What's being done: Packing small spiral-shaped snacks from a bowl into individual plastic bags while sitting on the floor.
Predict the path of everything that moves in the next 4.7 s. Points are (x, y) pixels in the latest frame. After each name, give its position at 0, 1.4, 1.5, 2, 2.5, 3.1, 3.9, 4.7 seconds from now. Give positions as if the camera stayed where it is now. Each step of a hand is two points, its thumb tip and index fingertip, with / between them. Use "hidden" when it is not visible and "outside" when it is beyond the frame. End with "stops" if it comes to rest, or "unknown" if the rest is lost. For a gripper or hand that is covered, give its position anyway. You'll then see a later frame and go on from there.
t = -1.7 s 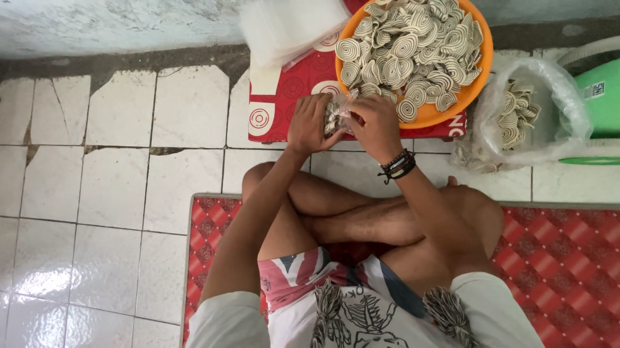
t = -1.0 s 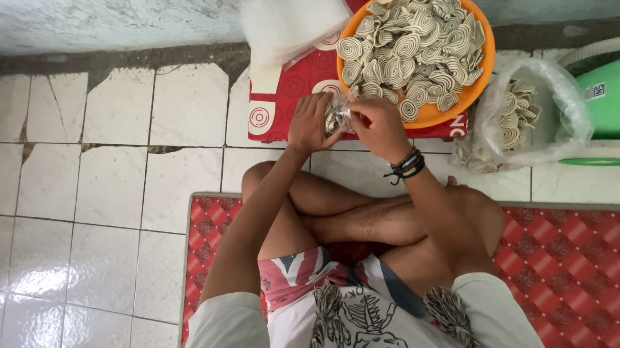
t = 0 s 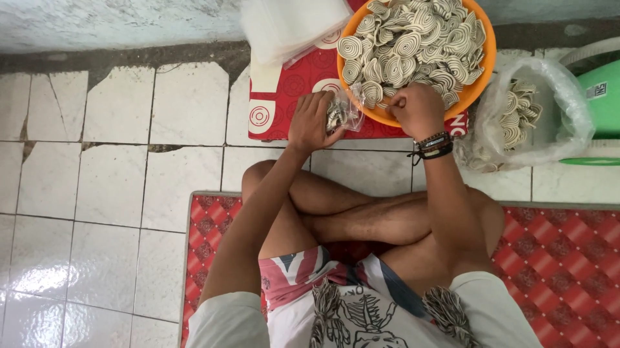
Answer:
right hand: (393, 106)/(392, 105) (356, 121)/(354, 115) (358, 116)/(354, 111) (360, 110)/(354, 102) (361, 117)/(354, 109) (361, 121)/(348, 114) (363, 114)/(350, 103) (420, 80)/(419, 77)

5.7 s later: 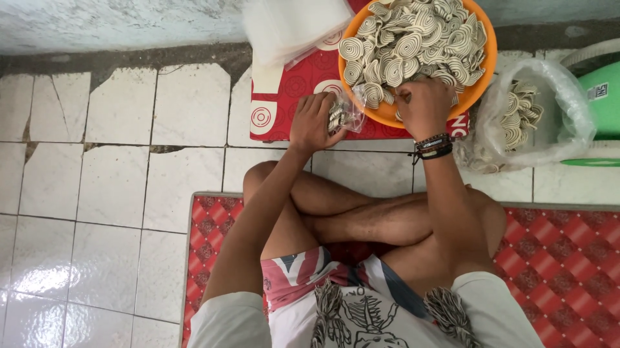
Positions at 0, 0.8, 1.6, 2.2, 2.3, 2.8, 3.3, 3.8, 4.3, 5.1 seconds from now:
right hand: (397, 94)/(398, 94) (387, 101)/(391, 96) (388, 91)/(393, 85) (398, 79)/(404, 72) (403, 75)/(408, 72) (408, 73)/(414, 64) (414, 72)/(420, 65) (431, 71)/(437, 73) (398, 101)/(407, 96) (402, 104)/(406, 94)

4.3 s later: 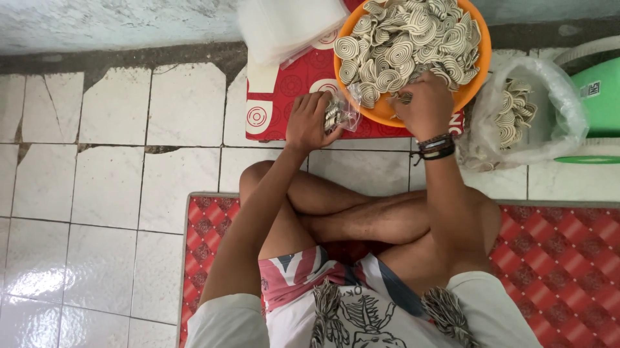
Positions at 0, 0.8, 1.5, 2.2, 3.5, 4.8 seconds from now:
small clear plastic bag of snacks: (337, 114) (344, 112) (375, 94) (353, 110) (353, 108) (350, 105)
round spiral snack: hidden hidden hidden hidden (425, 83) (388, 90)
left hand: (346, 124)/(330, 94) (352, 121)/(337, 90) (378, 108)/(372, 69) (358, 120)/(344, 88) stops
right hand: (394, 99)/(402, 94) (397, 103)/(401, 93) (436, 91)/(436, 91) (370, 104)/(375, 95) (425, 90)/(428, 77) (392, 92)/(400, 83)

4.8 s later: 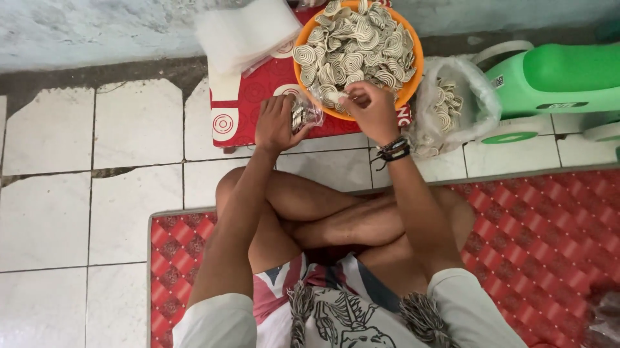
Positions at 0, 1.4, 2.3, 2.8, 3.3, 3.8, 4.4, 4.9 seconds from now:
round spiral snack: (337, 99) (307, 104) (309, 105) (309, 105) (308, 104) (307, 104) (308, 104) hidden
right hand: (341, 100)/(346, 91) (326, 102)/(318, 98) (360, 104)/(363, 96) (366, 101)/(372, 92) (387, 80)/(391, 61) (356, 104)/(360, 95) (363, 101)/(363, 96) (350, 110)/(356, 103)

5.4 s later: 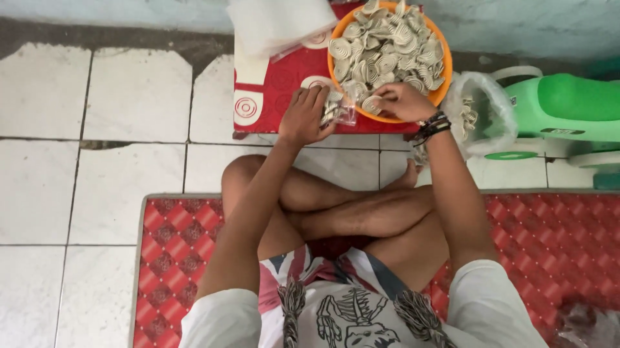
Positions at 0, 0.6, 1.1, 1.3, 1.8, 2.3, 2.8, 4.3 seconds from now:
small clear plastic bag of snacks: (335, 109) (335, 106) (336, 104) (336, 103) (338, 100) (338, 100) (337, 99) (331, 96)
round spiral snack: (372, 104) (375, 93) (363, 88) (362, 89) (348, 93) hidden hidden hidden
right hand: (371, 104)/(373, 98) (382, 89)/(380, 82) (371, 87)/(373, 80) (371, 90)/(373, 80) (363, 89)/(358, 81) (354, 97)/(351, 91) (344, 101)/(345, 93) (386, 99)/(384, 91)

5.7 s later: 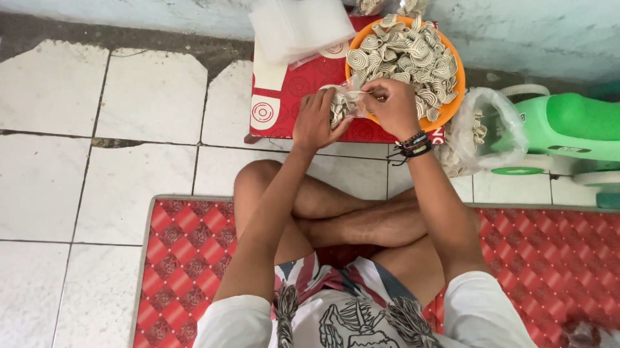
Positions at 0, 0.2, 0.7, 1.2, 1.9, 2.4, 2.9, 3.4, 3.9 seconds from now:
right hand: (364, 97)/(363, 91) (364, 99)/(360, 92) (361, 104)/(358, 99) (355, 109)/(353, 101) (347, 101)/(351, 98) (341, 107)/(351, 90) (350, 104)/(347, 101) (404, 86)/(406, 68) (392, 114)/(388, 107)

